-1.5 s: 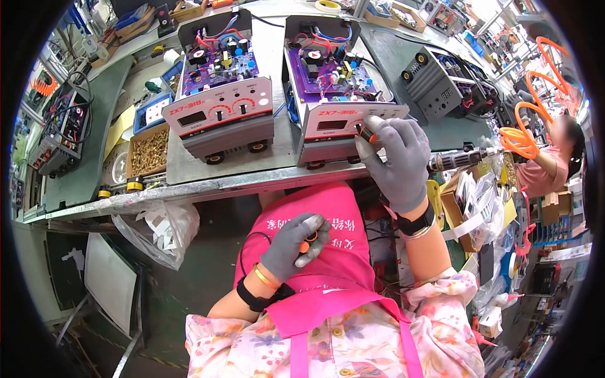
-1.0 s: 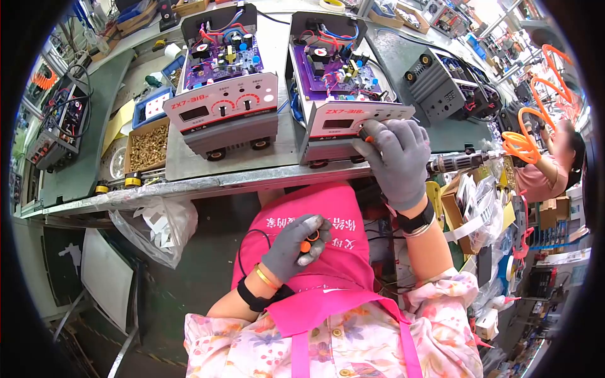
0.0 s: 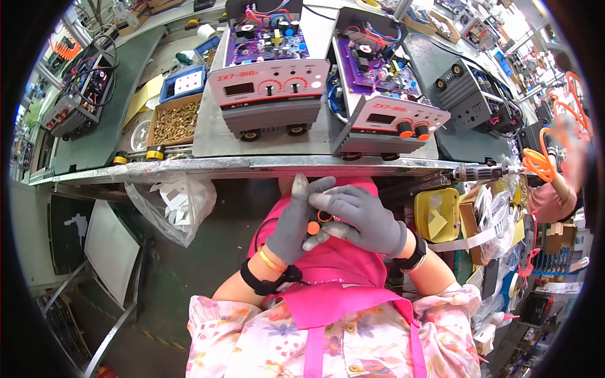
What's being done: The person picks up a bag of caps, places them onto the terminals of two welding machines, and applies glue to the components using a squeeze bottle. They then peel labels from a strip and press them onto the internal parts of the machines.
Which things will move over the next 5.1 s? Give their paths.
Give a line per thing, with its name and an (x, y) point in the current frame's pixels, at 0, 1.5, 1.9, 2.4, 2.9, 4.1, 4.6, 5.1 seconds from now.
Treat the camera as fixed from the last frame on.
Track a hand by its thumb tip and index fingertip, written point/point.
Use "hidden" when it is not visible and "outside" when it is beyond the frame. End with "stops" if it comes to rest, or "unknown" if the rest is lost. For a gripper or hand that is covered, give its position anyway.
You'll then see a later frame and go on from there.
black knob with orange cap: (313, 228) (309, 96) (307, 94) (309, 94) (302, 86) stops
black knob with orange cap: (324, 215) (298, 220) (302, 225) (308, 232) (293, 211) (306, 89) (301, 89) (295, 88)
left hand: (295, 174)/(334, 186) (273, 206)/(285, 209) (280, 212)/(292, 215) (287, 220)/(299, 222) (241, 195)/(276, 193) (263, 217)/(277, 209) (267, 216)/(279, 210) (272, 223)/(284, 220)
right hand: (325, 234)/(318, 206) (289, 100)/(283, 88) (287, 99)/(282, 87) (287, 98)/(283, 88) (270, 226)/(244, 204) (268, 105)/(261, 87) (264, 105)/(256, 91) (256, 100)/(255, 87)

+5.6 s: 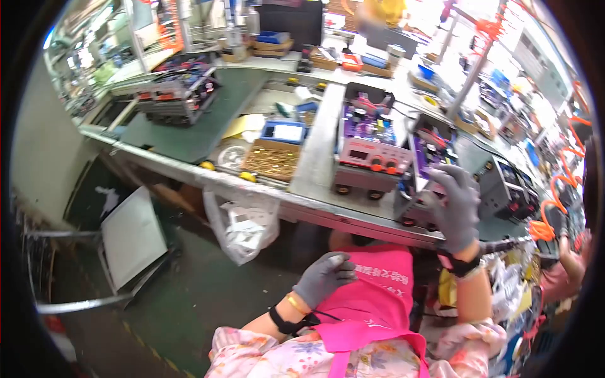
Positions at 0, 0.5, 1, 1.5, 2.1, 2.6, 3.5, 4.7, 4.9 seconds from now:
open welding machine with purple circuit board: (369, 142) (369, 142) (369, 142) (361, 133) (362, 122) (327, 103) hidden (179, 237) (179, 237)
open welding machine with purple circuit board: (427, 170) (427, 170) (427, 170) (417, 133) (413, 147) (375, 131) hidden hidden hidden
grey conveyor pallet: (378, 198) (378, 198) (378, 198) (373, 115) (394, 123) (389, 126) (337, 79) (276, 211) (276, 211)
left hand: (336, 259)/(346, 256) (329, 233)/(329, 221) (363, 156)/(327, 144) (342, 164)/(327, 147) (337, 165)/(333, 159) (285, 154)/(280, 150) (309, 197)/(315, 198) outside outside
right hand: (431, 194)/(435, 173) (469, 210)/(463, 204) (451, 177)/(440, 172) (460, 169)/(468, 161) (450, 185)/(459, 182) (430, 171)/(432, 177) (365, 222)/(365, 223) outside outside

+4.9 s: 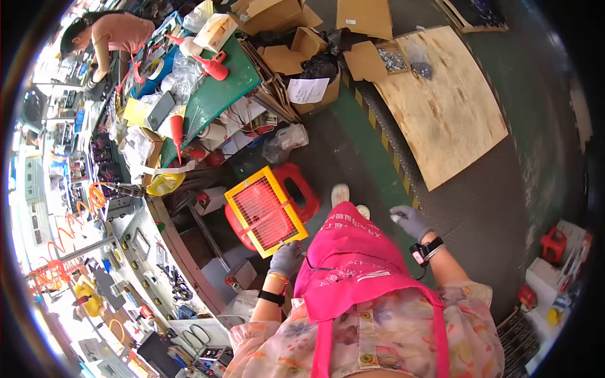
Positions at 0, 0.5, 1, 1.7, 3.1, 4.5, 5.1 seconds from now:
small cardboard box with hinged lid: (295, 53) (295, 53) (293, 54) (392, 12) (413, 55) outside outside
black plastic bag: (321, 66) (321, 66) (321, 66) (301, 51) (300, 82) (294, 46) (294, 46)
clear bag full of orange and black knobs: hidden hidden hidden hidden hidden (298, 51) (323, 51)
left hand: (306, 253)/(299, 244) (298, 119)/(293, 115) (293, 69)/(288, 75) (313, 62)/(298, 53) (328, 87)/(334, 83) (311, 52)/(306, 56) (328, 52)/(325, 55)
right hand: (392, 218)/(392, 212) (329, 87)/(329, 85) (315, 46)/(323, 39) (407, 41)/(408, 44) (424, 91)/(422, 92) (273, 8)/(274, 3) (330, 14)/(331, 16)

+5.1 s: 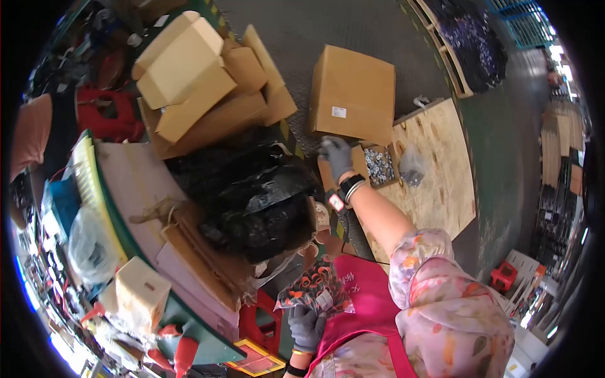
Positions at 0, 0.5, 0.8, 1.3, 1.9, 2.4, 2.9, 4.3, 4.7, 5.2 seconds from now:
clear bag full of orange and black knobs: (315, 291) (314, 275) (316, 280) (321, 282) (327, 281) (337, 312) outside outside outside outside
large cardboard box with white label: (354, 94) (352, 101) (340, 86) (342, 60) (337, 95) stops
left hand: (325, 314)/(320, 313) (320, 296)/(317, 293) (323, 301)/(320, 296) (328, 305)/(326, 299) (333, 306)/(330, 301) (335, 343)/(336, 336) outside outside outside outside
right hand: (320, 143)/(321, 138) (348, 121)/(351, 122) (356, 95)/(361, 94) (321, 82)/(323, 73) (324, 164)/(324, 152) (356, 299)/(331, 272) outside outside outside outside

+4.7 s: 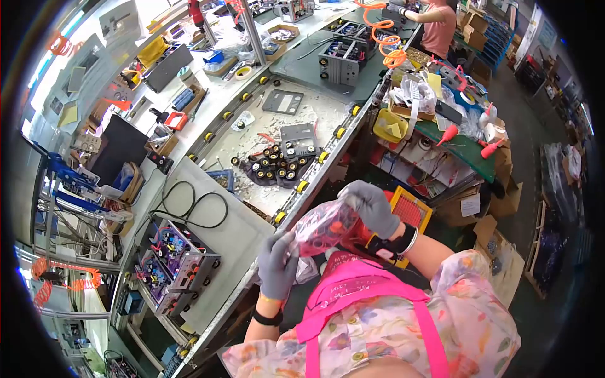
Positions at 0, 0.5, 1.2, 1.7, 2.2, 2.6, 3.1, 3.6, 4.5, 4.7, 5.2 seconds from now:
clear bag full of orange and black knobs: (324, 227) (333, 210) (387, 124) (379, 96) (388, 77) (422, 62) (414, 61) (433, 52) (421, 69) (417, 76) (425, 45)
nearly empty clear plastic bag: (423, 94) (423, 94) (423, 94) (426, 90) (453, 102) (471, 115) stops
white label strip: (414, 109) (414, 109) (414, 109) (414, 109) (414, 109) (414, 109) (410, 86) (416, 79) (428, 65) (423, 50) (423, 50)
left hand: (299, 248)/(293, 238) (302, 226)/(300, 223) (375, 135)/(375, 130) (374, 105)/(369, 102) (385, 84)/(379, 80) (415, 62)/(410, 62) (411, 56)/(403, 60) (427, 44)/(420, 48) (419, 66)/(414, 63) (417, 77)/(414, 76) (422, 42)/(419, 47)
right hand: (346, 199)/(345, 199) (343, 184)/(340, 185) (423, 93)/(426, 88) (435, 85)/(432, 81) (470, 101)/(468, 96) (460, 106)/(463, 100) (407, 95)/(416, 92) (413, 110)/(416, 104) (410, 98)/(415, 106) (409, 100)/(414, 104) (406, 95)/(407, 93)

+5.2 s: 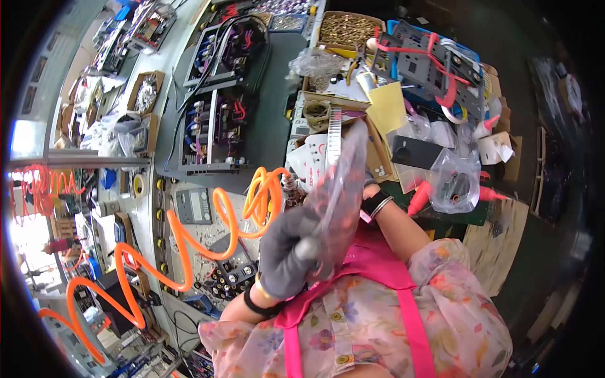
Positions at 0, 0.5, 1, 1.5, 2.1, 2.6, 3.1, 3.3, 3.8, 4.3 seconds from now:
clear bag full of orange and black knobs: (340, 198) (359, 150) (348, 143) (345, 141) (343, 151) (348, 151) (348, 153) (349, 152) (337, 159) (344, 162)
pink utility knife: hidden hidden hidden hidden hidden hidden (419, 97) (452, 85) (383, 251) (391, 171)
left hand: (317, 246)/(315, 239) (354, 160)/(349, 163) (342, 166)/(338, 162) (357, 186)/(351, 181) (333, 192)/(328, 191) (338, 203)/(335, 204) (335, 207)/(333, 208) (335, 209)/(331, 210) (342, 194)/(352, 200) (348, 200)/(326, 190)
right hand: (336, 170)/(338, 157) (332, 176)/(332, 168) (355, 199)/(359, 184) (366, 181)/(373, 152) (348, 88)/(344, 85) (414, 110)/(416, 106) (416, 102)/(418, 101) (449, 82)/(447, 80) (388, 253)/(374, 243) (387, 179)/(380, 154)

